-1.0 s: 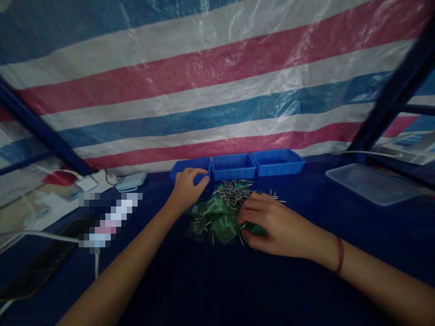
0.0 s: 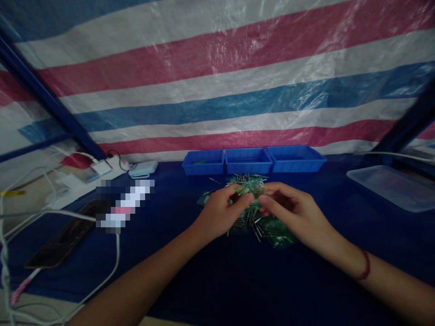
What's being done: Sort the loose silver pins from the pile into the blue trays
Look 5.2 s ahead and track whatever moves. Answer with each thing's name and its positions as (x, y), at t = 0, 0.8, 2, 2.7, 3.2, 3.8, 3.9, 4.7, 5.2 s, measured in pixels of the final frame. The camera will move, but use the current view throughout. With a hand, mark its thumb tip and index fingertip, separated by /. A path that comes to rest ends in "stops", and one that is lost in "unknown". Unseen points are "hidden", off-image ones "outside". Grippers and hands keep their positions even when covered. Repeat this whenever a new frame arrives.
small green plastic bag of pins: (250, 189) (253, 187) hidden (212, 159) (212, 159) (212, 159) (212, 159) (212, 159) hidden
small green plastic bag of pins: hidden hidden (240, 216) (249, 195) (251, 196) (254, 197) (254, 194) (197, 152) (206, 159)
left hand: (252, 196)/(252, 200) (259, 197)/(258, 197) (228, 172)/(230, 165) (252, 202)/(251, 201) (237, 176)/(247, 190) (253, 191)/(253, 203) (255, 195)/(254, 205) (194, 148)/(190, 144) (238, 173)/(245, 173)
right hand: (258, 200)/(254, 195) (281, 196)/(262, 187) (250, 241)/(244, 222) (262, 193)/(258, 196) (263, 205)/(266, 210) (266, 197)/(259, 194) (260, 203)/(259, 213) (274, 186)/(275, 180) (298, 244)/(285, 229)

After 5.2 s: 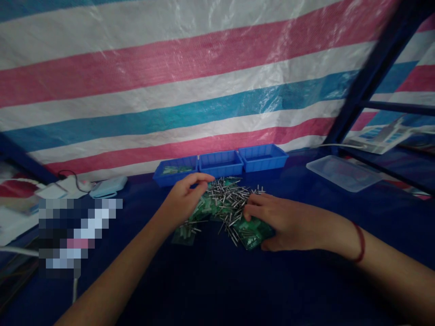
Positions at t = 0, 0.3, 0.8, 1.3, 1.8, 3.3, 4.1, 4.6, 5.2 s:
small green plastic bag of pins: (253, 232) (250, 219) (240, 208) (225, 198) (227, 211) (184, 165) (175, 170) stops
small green plastic bag of pins: hidden hidden hidden (269, 247) (269, 247) (269, 247) (259, 225) (252, 216) (241, 199)
left hand: (206, 181)/(213, 180) (227, 210)/(234, 209) (227, 211)/(229, 199) (227, 205)/(229, 207) (216, 192)/(232, 213) (182, 162)/(177, 157) (210, 171)/(212, 170) (210, 172)/(213, 170) (236, 195)/(242, 195)
right hand: (266, 243)/(253, 231) (251, 227)/(245, 227) (244, 198)/(233, 203) (227, 211)/(230, 208) (246, 202)/(234, 206) (259, 227)/(273, 230) (264, 228)/(265, 234) (256, 215)/(258, 223) (251, 194)/(245, 197)

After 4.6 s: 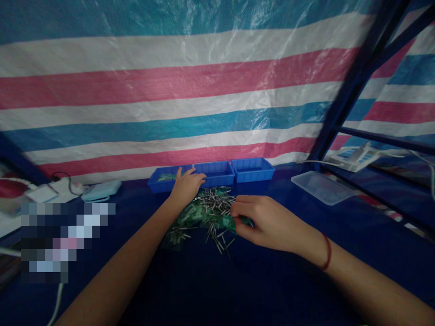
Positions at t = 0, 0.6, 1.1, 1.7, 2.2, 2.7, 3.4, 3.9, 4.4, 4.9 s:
small green plastic bag of pins: (235, 221) (226, 206) (221, 208) (201, 206) (208, 212) (177, 167) (171, 177) stops
small green plastic bag of pins: hidden hidden hidden hidden hidden (187, 213) (184, 213) (191, 204) (204, 213) (199, 219)
left hand: (203, 181)/(206, 179) (223, 203)/(229, 203) (216, 204)/(220, 207) (210, 204)/(215, 204) (197, 192)/(219, 208) (176, 162)/(172, 157) (189, 215)/(193, 201) (192, 198)/(196, 204) (214, 220)/(214, 221) (204, 201)/(218, 217)
right hand: (239, 221)/(241, 229) (235, 202)/(230, 204) (220, 212)/(226, 213) (222, 211)/(219, 200) (227, 215)/(219, 216) (239, 191)/(232, 184) (229, 221)/(227, 226) (216, 222)/(211, 206) (214, 221)/(214, 218) (222, 225)/(211, 223)

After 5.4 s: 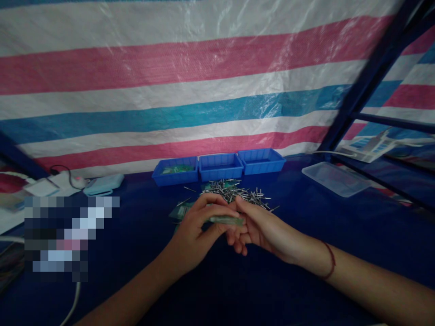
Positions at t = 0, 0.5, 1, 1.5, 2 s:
small green plastic bag of pins: (225, 220) (227, 204) (184, 167) stops
small green plastic bag of pins: hidden hidden (202, 208) (203, 208) (201, 192)
left hand: (227, 219)/(236, 219) (230, 210)/(232, 213) (184, 163)/(183, 155) (210, 219)/(206, 203) (200, 188)/(198, 198)
right hand: (235, 197)/(225, 222) (233, 202)/(232, 201) (243, 187)/(244, 182) (240, 195)/(240, 188) (234, 204)/(233, 203)

